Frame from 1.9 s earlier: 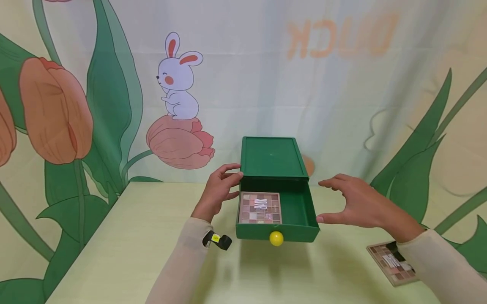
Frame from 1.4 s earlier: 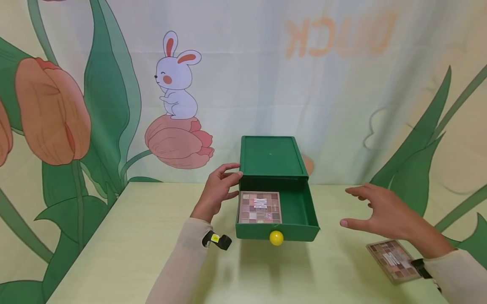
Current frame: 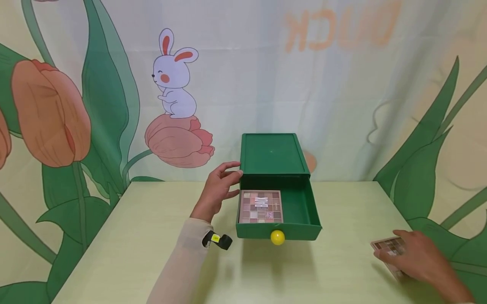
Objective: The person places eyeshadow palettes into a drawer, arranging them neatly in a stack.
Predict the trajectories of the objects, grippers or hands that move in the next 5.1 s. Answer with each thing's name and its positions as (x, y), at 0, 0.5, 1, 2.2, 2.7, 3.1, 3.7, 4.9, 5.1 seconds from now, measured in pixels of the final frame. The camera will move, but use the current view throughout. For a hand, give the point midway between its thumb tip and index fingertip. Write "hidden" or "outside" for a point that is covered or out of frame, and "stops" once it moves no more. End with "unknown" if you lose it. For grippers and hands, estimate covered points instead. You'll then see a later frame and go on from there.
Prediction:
eyeshadow palette: (396, 256) (397, 256) (397, 255) (397, 256) (398, 255) (396, 246) (392, 222) (371, 202) (364, 200)
right hand: (375, 233) (374, 239) (377, 241) (384, 249) (384, 249) (383, 238) (381, 213) (359, 195) (352, 192)

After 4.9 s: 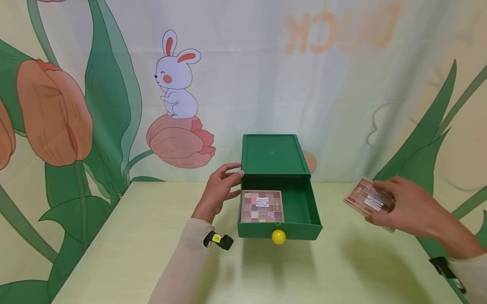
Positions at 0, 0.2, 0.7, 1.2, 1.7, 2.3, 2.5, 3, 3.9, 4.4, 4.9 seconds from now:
eyeshadow palette: (371, 202) (364, 199) (340, 193) (316, 191) (302, 192) (280, 197) (274, 199) (263, 201) (259, 204) stops
right hand: (359, 195) (352, 193) (331, 190) (310, 188) (296, 189) (275, 194) (270, 195) (260, 198) (256, 201) stops

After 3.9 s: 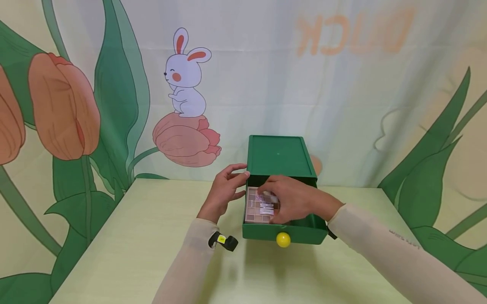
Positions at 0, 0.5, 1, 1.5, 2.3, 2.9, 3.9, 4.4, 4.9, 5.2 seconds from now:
right hand: (261, 203) (262, 202) (262, 201) (264, 198) (274, 191) (281, 199) (281, 228) (280, 235) stops

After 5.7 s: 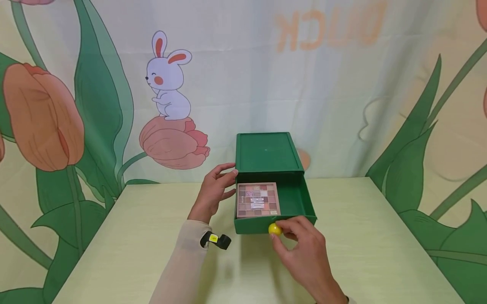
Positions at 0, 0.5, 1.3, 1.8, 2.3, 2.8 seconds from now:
green drawer with yellow knob: (274, 208) (273, 201) (272, 191) (271, 187) (270, 183) (270, 182)
right hand: (270, 225) (270, 216) (269, 200) (267, 191) (266, 184) (266, 182)

